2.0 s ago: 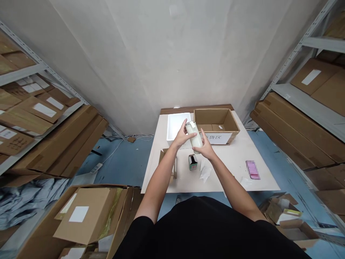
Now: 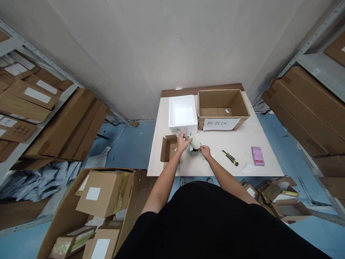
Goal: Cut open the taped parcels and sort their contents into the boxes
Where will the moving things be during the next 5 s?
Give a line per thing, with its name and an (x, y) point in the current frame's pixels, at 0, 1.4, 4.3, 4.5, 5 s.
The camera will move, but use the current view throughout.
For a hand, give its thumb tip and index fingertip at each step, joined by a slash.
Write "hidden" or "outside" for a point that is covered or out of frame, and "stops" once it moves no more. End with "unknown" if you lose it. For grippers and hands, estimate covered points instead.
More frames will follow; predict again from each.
small green product box: (195, 150) (193, 148) (205, 115) stops
left hand: (191, 139)/(187, 131) (193, 148)/(193, 142) (200, 104)/(198, 103) (200, 117)/(199, 115) (209, 151)/(208, 146)
right hand: (199, 145)/(200, 150) (194, 152)/(194, 149) (214, 106)/(213, 104) (212, 119)/(212, 115) (209, 155)/(211, 152)

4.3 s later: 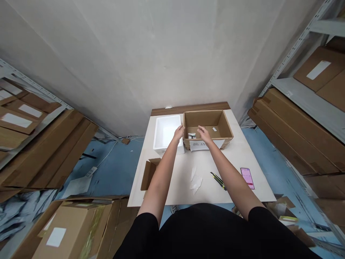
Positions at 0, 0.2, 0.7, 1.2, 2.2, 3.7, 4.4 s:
white wrapping paper: (196, 181) (196, 181) (198, 181) (194, 181) (161, 178) outside hidden
small open cardboard box: (151, 174) (151, 174) (151, 174) (151, 174) (159, 176) outside hidden
left hand: (184, 127)/(183, 125) (185, 139)/(184, 136) (197, 173)/(197, 167) (192, 180)/(194, 176) (157, 195)/(156, 179) outside (201, 201)/(203, 191)
right hand: (197, 129)/(196, 126) (196, 142)/(196, 137) (197, 178)/(200, 174) (191, 177)/(192, 177) (160, 191)/(162, 174) outside (210, 199)/(210, 186)

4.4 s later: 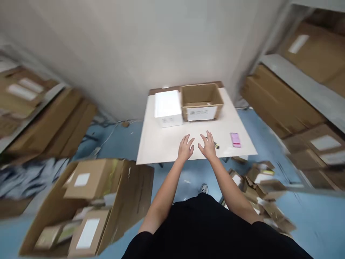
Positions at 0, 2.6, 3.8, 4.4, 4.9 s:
long parcel with yellow tape: (91, 179) (137, 147) (168, 134) (172, 134) (181, 132)
yellow and black utility knife: (216, 145) (216, 145) (216, 145) (216, 145) (208, 140)
left hand: (192, 146)/(194, 139) (132, 168)/(127, 155) (173, 145)/(175, 137) (171, 141)/(168, 128) (183, 139)/(173, 130)
right hand: (200, 144)/(200, 135) (156, 152)/(156, 138) (176, 139)/(182, 129) (179, 146)/(178, 130) (205, 136)/(207, 134)

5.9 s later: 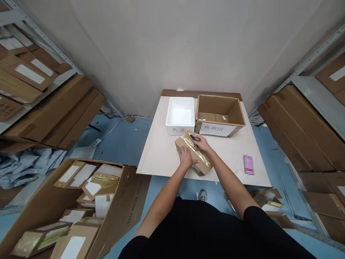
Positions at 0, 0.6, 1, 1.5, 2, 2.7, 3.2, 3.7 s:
yellow and black utility knife: (194, 138) (189, 142) (187, 141) (187, 140) (188, 141) (213, 164) (222, 158) (204, 157)
left hand: (200, 160)/(188, 146) (193, 159)/(185, 144) (194, 159)/(186, 144) (194, 159)/(186, 144) (193, 159)/(186, 144) (192, 157)/(185, 143) (194, 157)/(186, 145) (196, 158)/(186, 146)
right hand: (192, 141)/(192, 138) (188, 144)/(188, 140) (188, 143)/(187, 139) (187, 142)/(185, 138) (190, 146)/(187, 139) (214, 170)/(207, 162) (222, 163)/(224, 153) (210, 162)/(205, 157)

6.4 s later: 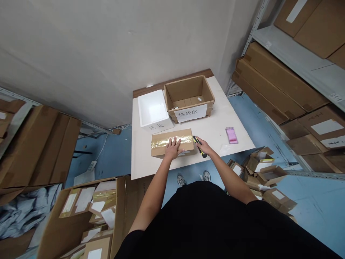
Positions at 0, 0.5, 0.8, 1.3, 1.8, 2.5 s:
yellow and black utility knife: (199, 146) (202, 151) (197, 149) (189, 134) (194, 136) (195, 126)
left hand: (184, 149)/(180, 139) (184, 150)/(180, 140) (178, 141)/(175, 133) (166, 148)/(159, 144) (170, 158)/(179, 144) (190, 150)/(177, 139)
right hand: (195, 143)/(195, 136) (199, 150)/(196, 142) (192, 150)/(198, 140) (182, 135)/(192, 126) (186, 141)/(191, 127) (189, 127)/(194, 120)

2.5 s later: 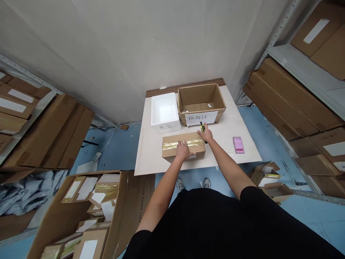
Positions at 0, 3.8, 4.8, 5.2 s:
long parcel with yellow tape: (183, 145) (166, 146) (174, 148) (175, 147)
yellow and black utility knife: (203, 130) (176, 148) (167, 133) (169, 132)
right hand: (198, 131)/(204, 125) (171, 147)/(173, 144) (167, 136)/(166, 130) (168, 136)/(168, 131)

